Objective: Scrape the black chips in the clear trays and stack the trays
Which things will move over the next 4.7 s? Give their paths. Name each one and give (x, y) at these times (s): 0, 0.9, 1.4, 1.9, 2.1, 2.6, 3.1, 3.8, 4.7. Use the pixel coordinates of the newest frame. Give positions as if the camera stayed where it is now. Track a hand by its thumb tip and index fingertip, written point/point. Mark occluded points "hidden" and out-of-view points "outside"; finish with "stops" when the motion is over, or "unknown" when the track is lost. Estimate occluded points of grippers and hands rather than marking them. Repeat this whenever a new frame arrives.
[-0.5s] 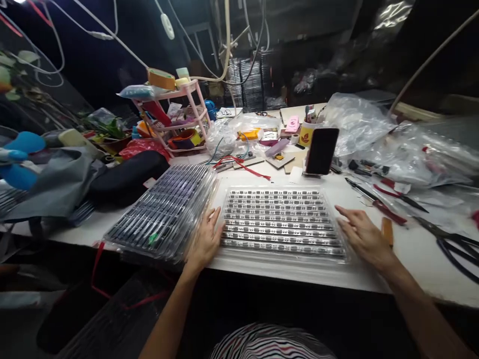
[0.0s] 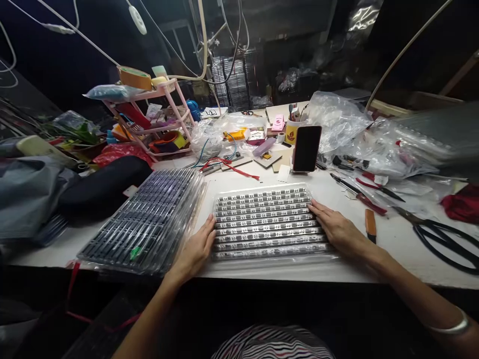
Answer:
clear tray of black chips: (268, 225) (291, 204) (274, 229) (275, 230) (272, 230) (275, 229) (275, 229) (273, 226) (272, 226)
empty clear plastic tray lid: (268, 222) (292, 201) (274, 225) (275, 229) (273, 229) (159, 175) (143, 211) stops
left hand: (215, 234)/(217, 217) (195, 213)/(200, 211) (218, 207)/(216, 218) (218, 231)/(214, 219) (219, 229)/(216, 218) (110, 241)/(81, 228) (141, 249)/(128, 233) (226, 213)/(218, 196) (241, 211)/(229, 195)
right hand: (319, 219)/(306, 206) (339, 194)/(341, 197) (310, 202)/(322, 216) (321, 235)/(314, 217) (318, 234)/(312, 219) (341, 221)/(334, 205) (326, 226)/(324, 216) (328, 227)/(325, 218) (360, 220)/(369, 216)

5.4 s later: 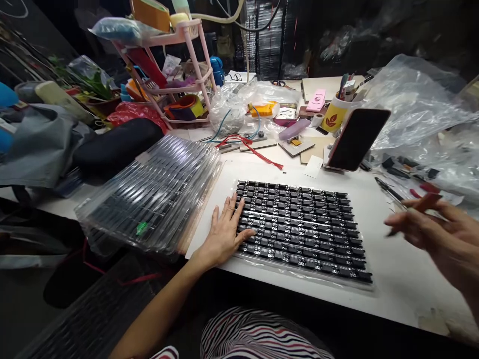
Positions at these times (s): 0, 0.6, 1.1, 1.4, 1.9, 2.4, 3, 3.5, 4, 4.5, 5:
orange-handled scraper knife: (415, 211) (288, 195) (284, 194) (284, 194) (288, 195) (291, 196) (272, 201) (254, 199) (271, 200) (282, 192) (378, 190)
left hand: (256, 231)/(246, 199) (292, 257)/(283, 220) (293, 254)/(283, 219) (293, 253)/(283, 219) (291, 251)/(283, 219) (286, 247)/(278, 215) (275, 262)/(271, 228) (275, 259)/(270, 228) (275, 258)/(270, 227) (275, 255)/(268, 219) (253, 215)/(238, 187)
right hand: (405, 212)/(400, 208) (283, 188)/(282, 190) (279, 193)/(280, 178) (278, 195)/(279, 181) (283, 193)/(282, 180) (288, 193)/(287, 180) (266, 200)/(270, 186) (243, 202)/(253, 192) (268, 198)/(268, 188) (282, 190)/(281, 176) (373, 187)/(377, 176)

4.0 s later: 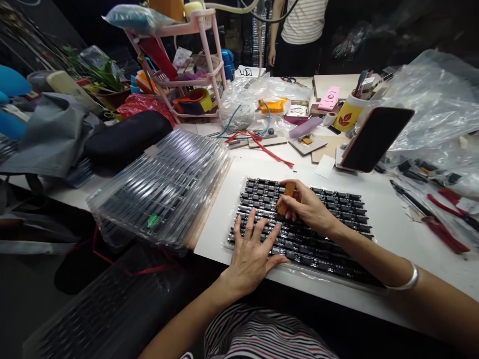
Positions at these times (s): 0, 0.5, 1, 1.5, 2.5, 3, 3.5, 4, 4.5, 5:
orange-handled scraper knife: (286, 198) (298, 191) (396, 194) (409, 199) (413, 192) (400, 191) (414, 191) (448, 242) (447, 261) (436, 262)
left hand: (286, 257)/(281, 226) (287, 254)/(279, 218) (263, 213)/(248, 184) (265, 196)/(254, 175) (289, 204)/(289, 181) unknown
right hand: (281, 196)/(280, 186) (298, 188)/(295, 174) (393, 189)/(396, 178) (408, 194)/(406, 182) (419, 191)/(411, 187) (406, 190)/(400, 187) (419, 189)/(414, 185) (449, 237)/(439, 225) (454, 259)/(457, 250) (431, 261)/(437, 254)

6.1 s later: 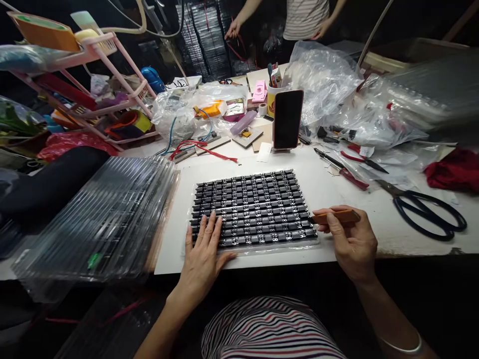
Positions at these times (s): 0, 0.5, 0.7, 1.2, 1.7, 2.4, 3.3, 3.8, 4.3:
orange-handled scraper knife: (333, 216) (339, 226) (338, 228) (337, 227) (300, 228) (241, 236) (327, 199) (330, 188) hidden
left hand: (234, 250)/(221, 218) (201, 253)/(189, 228) (200, 252)/(189, 228) (201, 253)/(190, 228) (204, 253)/(187, 228) (201, 255)/(167, 234) (117, 258)/(102, 242) unknown
right hand: (329, 218)/(333, 210) (331, 227)/(337, 219) (332, 228)/(338, 221) (329, 228)/(335, 221) (291, 231)/(297, 221) (233, 244)/(233, 231) (308, 194)/(321, 179) (330, 193)/(331, 184) (317, 191)/(297, 172)

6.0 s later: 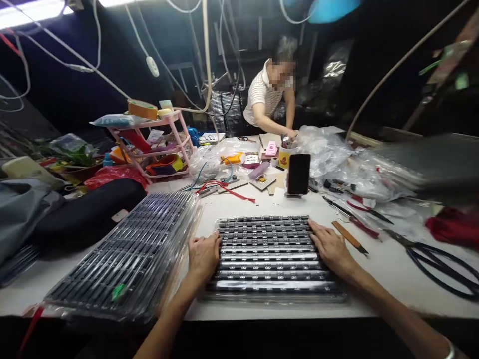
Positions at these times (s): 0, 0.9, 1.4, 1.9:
clear tray of black chips: (269, 257) outside outside outside
empty clear plastic tray lid: (269, 254) outside outside outside
left hand: (220, 239)/(221, 234) outside/(367, 340) outside outside
right hand: (314, 236)/(308, 224) outside outside outside

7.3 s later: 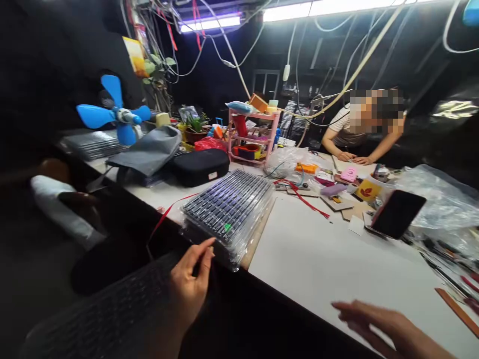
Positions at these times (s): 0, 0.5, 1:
clear chip tray with green sticker: (228, 201) (235, 201) (219, 221)
left hand: (209, 254)/(212, 241) (209, 223)/(198, 212) (177, 225)/(163, 217)
right hand: (342, 302)/(322, 286) (269, 179)/(269, 177) (264, 192)/(266, 194)

